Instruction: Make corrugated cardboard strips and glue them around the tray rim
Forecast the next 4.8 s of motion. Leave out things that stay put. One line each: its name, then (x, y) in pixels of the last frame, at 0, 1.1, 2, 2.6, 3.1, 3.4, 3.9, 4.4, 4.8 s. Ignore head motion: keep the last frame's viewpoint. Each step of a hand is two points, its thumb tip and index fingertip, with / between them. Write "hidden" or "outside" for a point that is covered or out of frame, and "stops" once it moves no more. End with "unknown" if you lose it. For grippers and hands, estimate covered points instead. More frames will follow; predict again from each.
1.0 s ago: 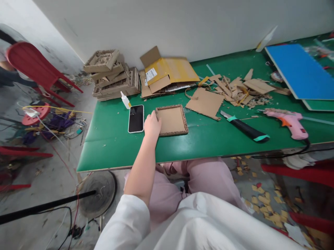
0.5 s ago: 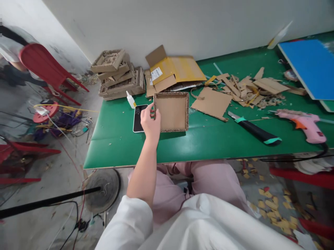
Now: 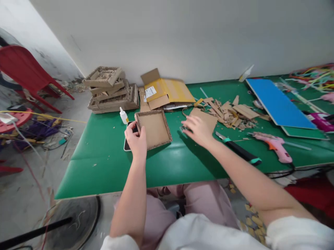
square cardboard tray: (153, 130) (167, 138) stops
thin corrugated cardboard strip: (184, 114) (164, 124) stops
left hand: (142, 128)/(135, 122) (152, 127)/(156, 122) (152, 127)/(153, 128) (155, 127)/(155, 129) (154, 128)/(154, 124) (154, 127)/(154, 126) (153, 128)/(155, 128) (156, 127)/(156, 130) (155, 124)/(155, 130)

